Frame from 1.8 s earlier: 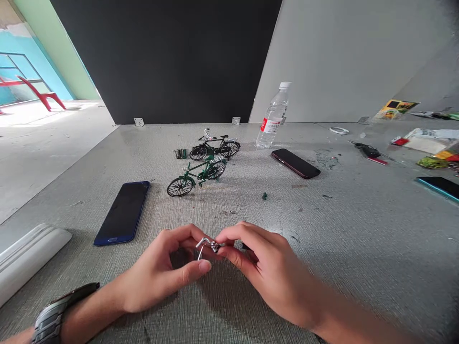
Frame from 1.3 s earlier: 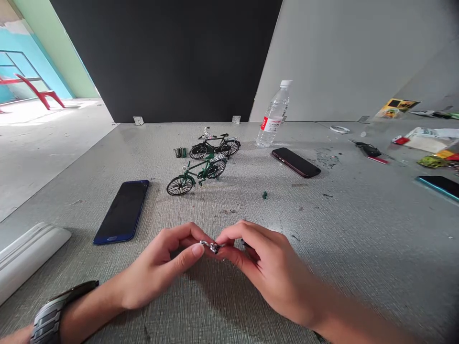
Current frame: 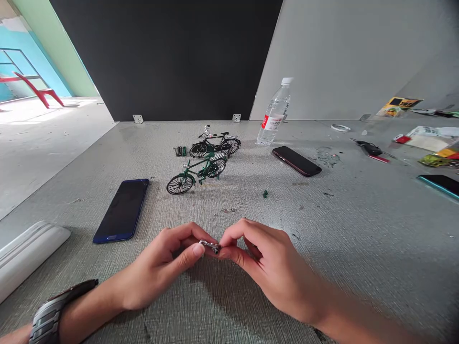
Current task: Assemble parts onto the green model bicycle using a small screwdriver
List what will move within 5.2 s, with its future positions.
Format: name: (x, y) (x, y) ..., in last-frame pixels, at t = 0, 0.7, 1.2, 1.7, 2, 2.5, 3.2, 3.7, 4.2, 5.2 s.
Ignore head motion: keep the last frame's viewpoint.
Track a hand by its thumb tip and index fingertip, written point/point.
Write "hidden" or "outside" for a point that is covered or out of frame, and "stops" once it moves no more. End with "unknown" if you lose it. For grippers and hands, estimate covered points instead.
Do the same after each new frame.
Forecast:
silver model bicycle handlebar: (212, 247) (212, 248) (212, 250) (212, 249) (213, 246) (213, 245) (213, 247) (213, 248) (212, 250) (211, 260)
left hand: (208, 244)/(215, 253) (207, 245)/(215, 255) (209, 244)/(213, 248) (206, 238)/(203, 249) (206, 239)/(199, 250) (208, 239)/(199, 250) (206, 240)/(197, 250) (207, 242)/(204, 244) (209, 245)/(212, 248) (211, 250)/(213, 259)
right hand: (224, 246)/(225, 250) (221, 249)/(223, 258) (220, 253)/(223, 262) (219, 249)/(225, 260) (221, 245)/(227, 256) (221, 245)/(227, 256) (217, 247)/(219, 252) (218, 249)/(219, 256) (218, 253)/(218, 260) (214, 263)/(220, 269)

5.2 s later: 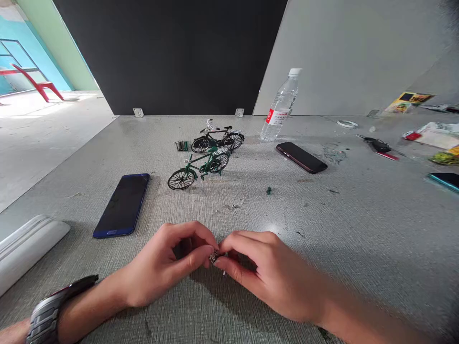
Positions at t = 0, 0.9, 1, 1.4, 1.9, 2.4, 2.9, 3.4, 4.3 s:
silver model bicycle handlebar: (214, 258) (215, 254) (215, 253) (216, 252) (216, 247) (216, 244) stops
left hand: (214, 248)/(216, 257) (211, 243)/(213, 252) (212, 242)/(212, 252) (211, 242)/(211, 251) (211, 241)/(210, 250) (208, 238)/(208, 247) (213, 245)/(212, 237) (216, 251)/(218, 239) (213, 248)/(215, 241)
right hand: (218, 261)/(224, 267) (230, 239)/(228, 241) (240, 228)/(231, 235) (235, 225)/(228, 243) (220, 255)/(218, 249) (223, 249)/(214, 244) (228, 243)/(226, 240) (233, 241)/(226, 241) (225, 244)/(224, 245)

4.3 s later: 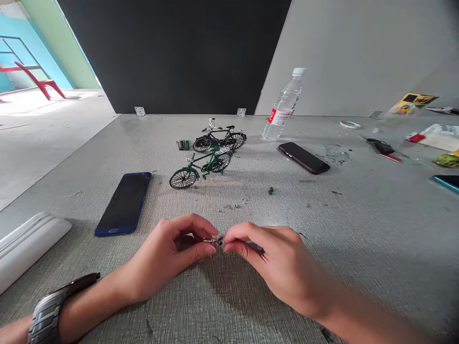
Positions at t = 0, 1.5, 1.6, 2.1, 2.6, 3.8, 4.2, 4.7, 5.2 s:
silver model bicycle handlebar: (217, 241) (217, 235) (208, 225) (208, 222) (210, 221) (211, 227) (211, 226) (212, 228) (219, 234)
thin silver wire brake lever: hidden hidden hidden hidden hidden (225, 238) (221, 263) (210, 266) (227, 233)
left hand: (216, 248)/(217, 240) (211, 236)/(209, 233) (206, 226)/(203, 223) (206, 221)/(201, 220) (205, 224)/(207, 219) (208, 226)/(211, 224) (208, 227)/(212, 226) (209, 228)/(211, 225) (212, 236)/(222, 234)
right hand: (227, 244)/(226, 246) (229, 237)/(224, 229) (225, 250)/(228, 240) (220, 255)/(222, 250) (230, 251)/(215, 251) (234, 245)/(238, 250) (228, 252)/(231, 258) (225, 256)/(222, 261) (229, 233)/(232, 238)

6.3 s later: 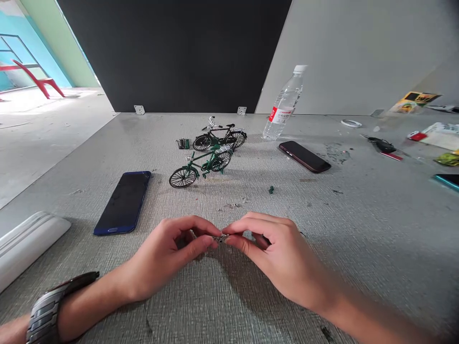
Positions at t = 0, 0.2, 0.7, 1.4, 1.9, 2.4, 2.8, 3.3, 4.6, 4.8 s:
silver model bicycle handlebar: (220, 238) (220, 237) (219, 248) (218, 257) (218, 253) (219, 253) (219, 255) (218, 253) (216, 244) (215, 244)
small black screwdriver: hidden hidden hidden hidden hidden hidden hidden (265, 301) (261, 191) (268, 189)
left hand: (216, 239)/(221, 237) (212, 235)/(219, 237) (215, 245)/(221, 239) (215, 252)/(219, 264) (214, 246)/(221, 256) (215, 247)/(222, 254) (215, 248)/(222, 257) (216, 247)/(221, 254) (212, 235)/(219, 241) (211, 238)/(218, 243)
right hand: (227, 236)/(222, 240) (227, 238)/(221, 238) (226, 246)/(223, 253) (223, 257)/(220, 250) (233, 243)/(232, 266) (243, 234)/(235, 255) (229, 241)/(231, 259) (235, 305)/(245, 268) (269, 190)/(267, 196) (268, 189)/(262, 197)

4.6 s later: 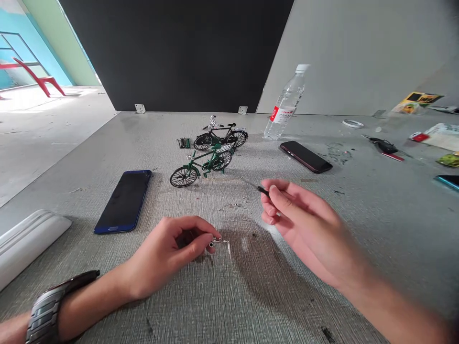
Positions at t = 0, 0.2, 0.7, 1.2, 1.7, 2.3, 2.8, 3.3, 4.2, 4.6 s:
silver model bicycle handlebar: (217, 244) (215, 244) (217, 245) (216, 245) (216, 245) (217, 246) (215, 243) (214, 234) stops
small black screwdriver: (263, 190) (270, 189) (271, 197) (251, 198) (251, 196) (248, 200) (251, 199) (253, 196) (231, 235) (228, 237)
left hand: (213, 234)/(219, 241) (212, 237)/(219, 242) (212, 237)/(218, 243) (211, 240)/(218, 244) (212, 239)/(219, 244) (212, 239)/(219, 244) (212, 235)/(219, 240) (210, 227)/(218, 232) (210, 230)/(221, 225) (213, 237)/(215, 233)
right hand: (271, 189)/(269, 195) (269, 188)/(264, 197) (262, 194)/(258, 198) (253, 195)/(249, 198) (254, 200)/(245, 193) (256, 202)/(245, 198) (254, 202)/(246, 199) (255, 200)/(247, 197) (236, 239)/(220, 235) (236, 242)/(220, 238)

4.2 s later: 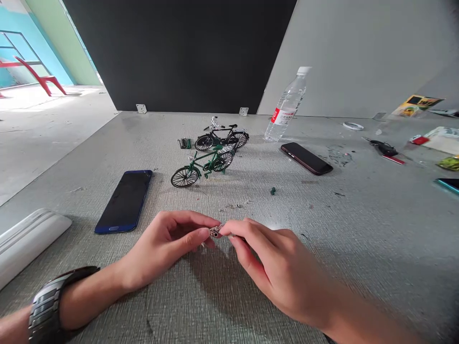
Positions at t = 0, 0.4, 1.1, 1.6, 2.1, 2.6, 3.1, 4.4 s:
left hand: (211, 231)/(222, 226) (214, 238)/(216, 234) (217, 250)/(214, 232) (218, 250)/(212, 234) (218, 249)/(212, 234) (217, 249)/(211, 236) (220, 251)/(212, 237) (219, 255)/(214, 243)
right hand: (238, 240)/(221, 236) (237, 243)/(221, 239) (232, 248)/(217, 245) (231, 247)/(218, 245) (232, 247)/(219, 245) (232, 247)/(218, 241) (236, 246)/(221, 239) (232, 243)/(222, 241)

